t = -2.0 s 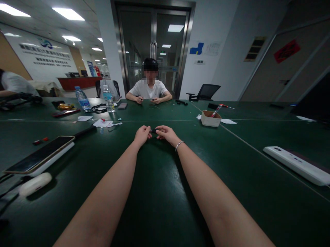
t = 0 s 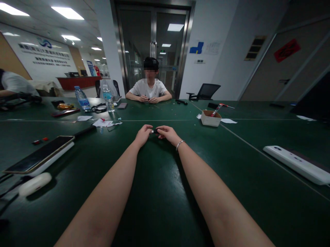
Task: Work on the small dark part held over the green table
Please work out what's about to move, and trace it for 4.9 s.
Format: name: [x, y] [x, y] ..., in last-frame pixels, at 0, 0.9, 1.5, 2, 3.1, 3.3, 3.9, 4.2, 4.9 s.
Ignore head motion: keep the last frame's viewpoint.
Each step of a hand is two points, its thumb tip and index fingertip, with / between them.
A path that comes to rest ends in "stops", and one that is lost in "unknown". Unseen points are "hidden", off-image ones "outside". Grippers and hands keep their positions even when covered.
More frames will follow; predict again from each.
right hand: [156, 131]/[155, 129] [157, 131]/[155, 129] [157, 131]/[156, 129] [156, 131]/[156, 129] [159, 125]/[160, 131] [159, 129]/[159, 125] [159, 130]/[160, 123] [158, 129]/[158, 125] [160, 128]/[158, 127]

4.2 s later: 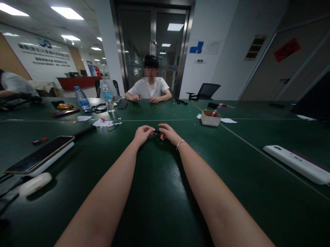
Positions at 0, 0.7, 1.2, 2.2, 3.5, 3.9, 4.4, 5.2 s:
left hand: [155, 129]/[153, 130] [155, 128]/[153, 130] [155, 128]/[153, 129] [154, 128]/[153, 129] [153, 130]/[153, 129] [154, 128]/[153, 132] [153, 129]/[153, 128] [148, 125]/[149, 132]

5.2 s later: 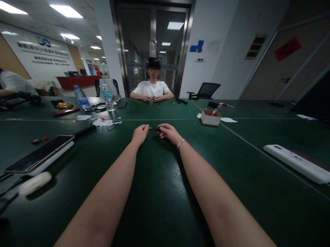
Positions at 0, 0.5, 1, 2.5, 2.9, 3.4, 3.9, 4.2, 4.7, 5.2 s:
left hand: [148, 125]/[149, 132] [151, 126]/[151, 132] [149, 125]/[149, 134] [144, 125]/[147, 131] [146, 125]/[147, 132] [154, 130]/[153, 128] stops
right hand: [159, 128]/[158, 127] [157, 130]/[156, 128] [155, 132]/[156, 128] [152, 131]/[152, 125] [153, 130]/[153, 124] [159, 130]/[159, 128] stops

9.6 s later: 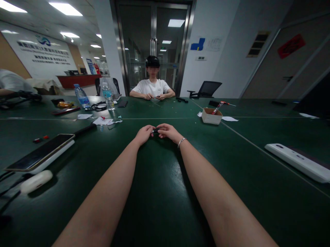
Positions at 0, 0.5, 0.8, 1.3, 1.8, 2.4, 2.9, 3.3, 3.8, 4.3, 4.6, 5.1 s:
left hand: [152, 128]/[156, 129] [153, 130]/[156, 129] [153, 129]/[156, 129] [153, 129]/[156, 129] [153, 129]/[156, 129] [152, 131]/[156, 129] [153, 130]/[156, 129] [152, 128]/[155, 129] [153, 129]/[153, 128] [154, 128]/[153, 128] [154, 129]/[153, 130] [152, 125]/[151, 134]

